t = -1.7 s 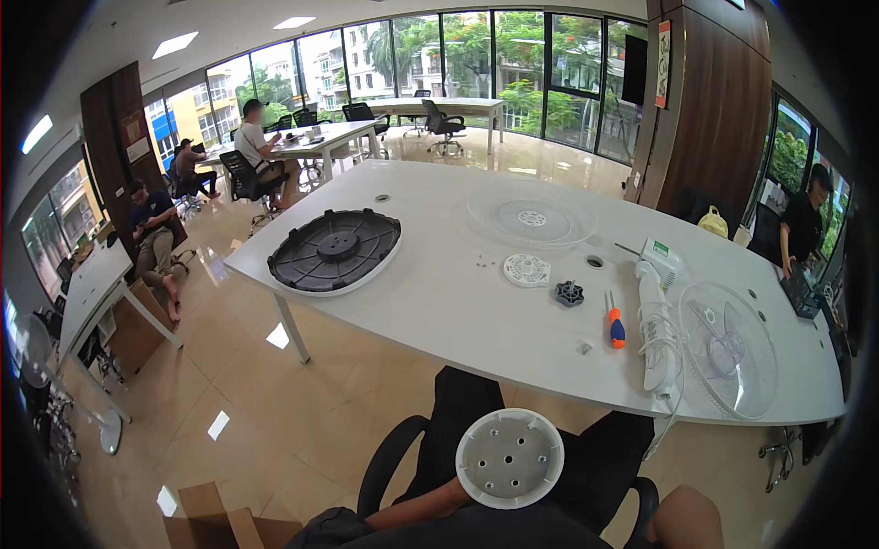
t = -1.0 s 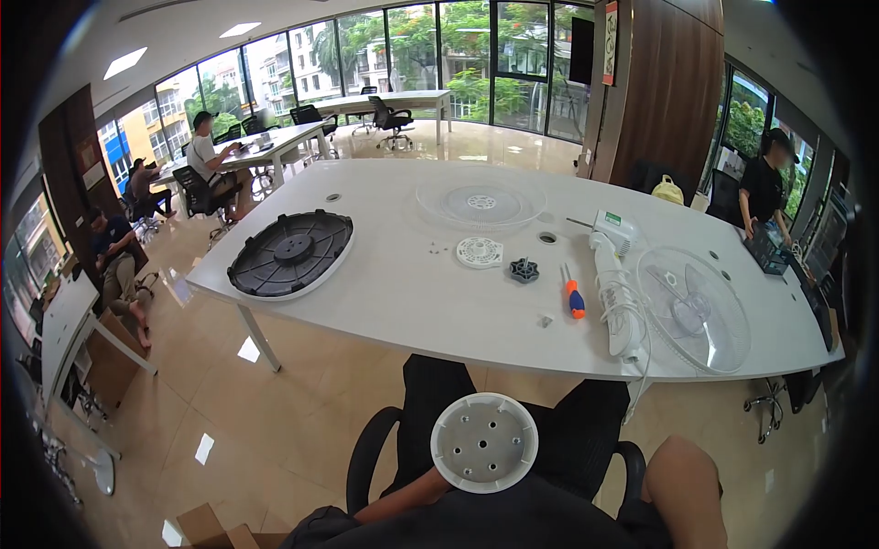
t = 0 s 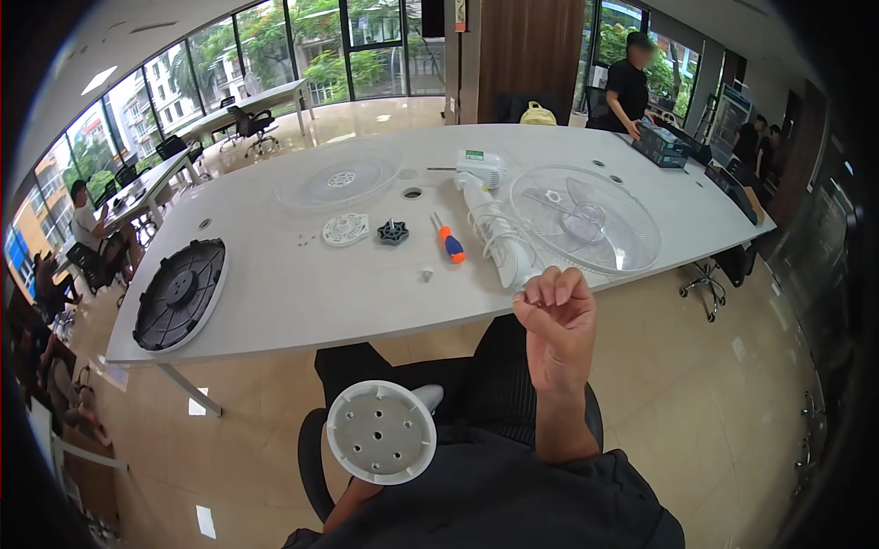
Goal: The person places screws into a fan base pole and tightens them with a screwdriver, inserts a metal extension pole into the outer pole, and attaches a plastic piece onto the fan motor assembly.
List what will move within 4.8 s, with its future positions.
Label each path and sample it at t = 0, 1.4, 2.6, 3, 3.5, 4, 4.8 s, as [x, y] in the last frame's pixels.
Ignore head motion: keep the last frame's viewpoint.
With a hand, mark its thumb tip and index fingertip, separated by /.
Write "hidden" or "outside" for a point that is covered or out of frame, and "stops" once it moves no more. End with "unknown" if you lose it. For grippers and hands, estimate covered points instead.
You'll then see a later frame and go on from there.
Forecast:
white fan pole with round flange: hidden [398, 417] [452, 416] [449, 406] [419, 392] [388, 407] [411, 388]
right hand: [518, 311]/[560, 302] [473, 355]/[463, 363] [443, 345]/[435, 349] [448, 342]/[437, 349] [462, 341]/[458, 346] [451, 346]/[450, 344] [458, 341]/[456, 340]

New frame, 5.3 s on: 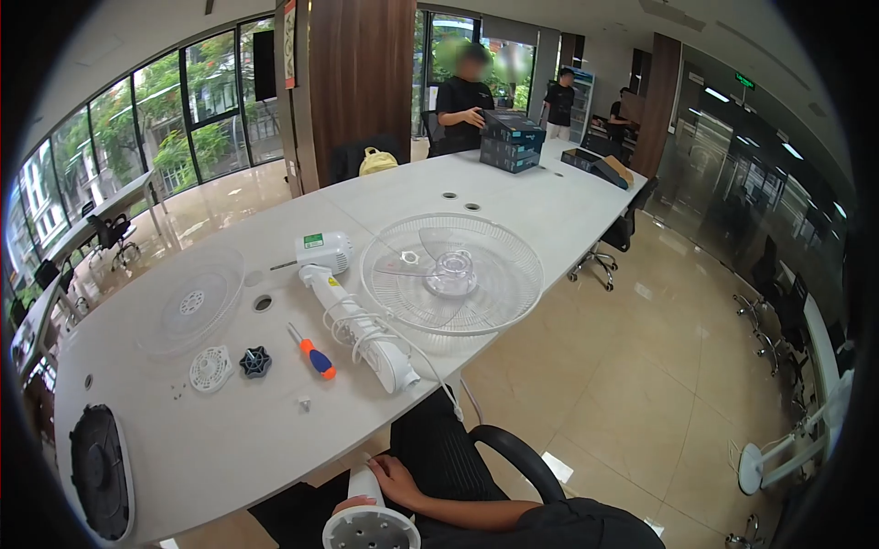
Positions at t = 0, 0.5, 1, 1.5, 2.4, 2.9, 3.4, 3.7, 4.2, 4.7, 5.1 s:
white fan pole with round flange: [367, 511] [378, 514] [376, 501] [350, 488] [346, 495] [350, 491] [341, 491] [336, 490] [341, 489] [327, 497] [360, 510]
left hand: outside/[321, 544] outside [336, 538]/[320, 528] [402, 436]/[392, 416] [363, 494]/[337, 474] [357, 492]/[334, 473] [346, 491]/[324, 474] [343, 489]/[322, 474] [349, 491]/[328, 476] [343, 502]/[320, 477] [364, 527]/[348, 509]
right hand: [370, 463]/[373, 462] [370, 459]/[366, 490] [355, 453]/[363, 474] [373, 458]/[359, 475] [354, 486]/[349, 468] [260, 443]/[255, 432] [248, 456]/[244, 451] [240, 456]/[240, 454] [216, 412]/[217, 411] [363, 443]/[370, 465] [360, 457]/[365, 475]

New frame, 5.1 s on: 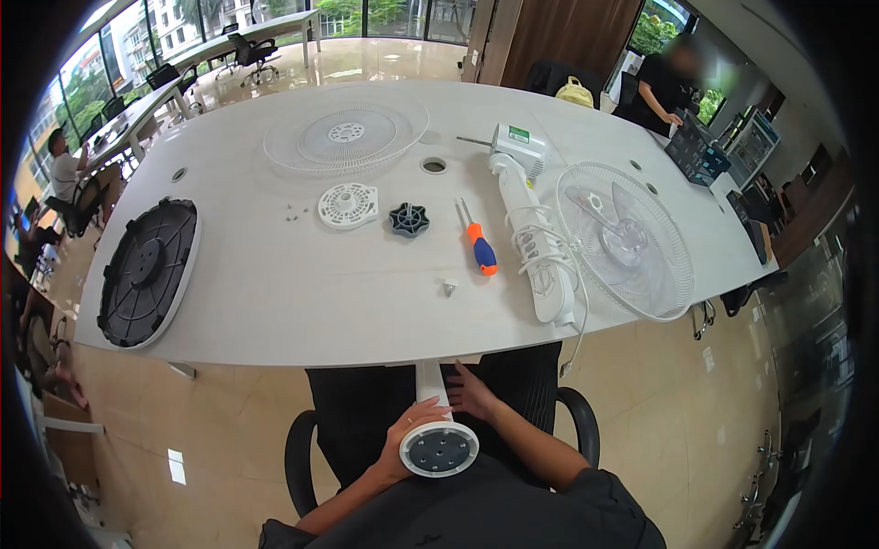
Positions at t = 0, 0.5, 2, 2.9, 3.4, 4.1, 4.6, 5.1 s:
white fan pole with round flange: [435, 419] [448, 437] [213, 272] [223, 239] [226, 236] [221, 249] stops
white fan motor assembly with cord: [530, 222] [530, 222] [530, 222] [529, 222] [538, 225] [526, 236] [414, 455] [365, 437]
left hand: [447, 444]/[446, 421] [430, 485]/[439, 460] [221, 339]/[211, 314] [215, 289]/[192, 259] [220, 283]/[198, 251] [479, 412]/[392, 272] [336, 513]/[348, 456] [312, 465]/[332, 423]
right hand: [458, 364]/[444, 381] [463, 375]/[450, 378] [495, 269]/[502, 237] [498, 168]/[521, 172] [507, 180]/[521, 181] [545, 90]/[534, 105] [493, 443]/[477, 413] [396, 432]/[383, 425]

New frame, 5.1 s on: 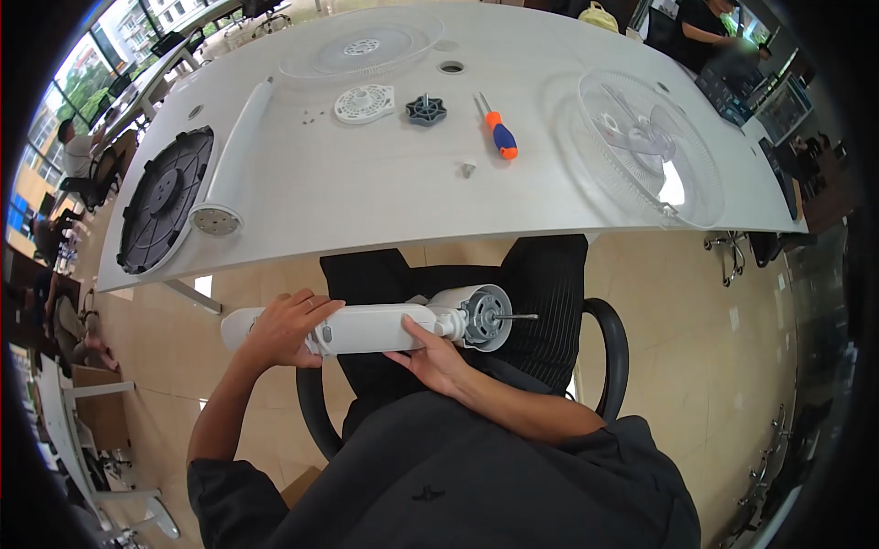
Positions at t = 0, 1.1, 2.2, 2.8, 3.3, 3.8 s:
white fan motor assembly with cord: [378, 328] [355, 303] [355, 300] [383, 311] stops
round white slotted motor cover: [364, 103] [353, 100] [500, 182] [527, 337] [488, 311] [485, 319]
left hand: [318, 357]/[339, 306] [426, 335]/[430, 290] [432, 335]/[433, 281] [457, 349]/[464, 294] [456, 341]/[462, 285] [456, 339]/[460, 287]
right hand: [409, 318]/[397, 314] [330, 118]/[334, 114] [466, 156]/[472, 149] [542, 325]/[540, 334] [495, 305]/[508, 313] [504, 345]/[503, 283]

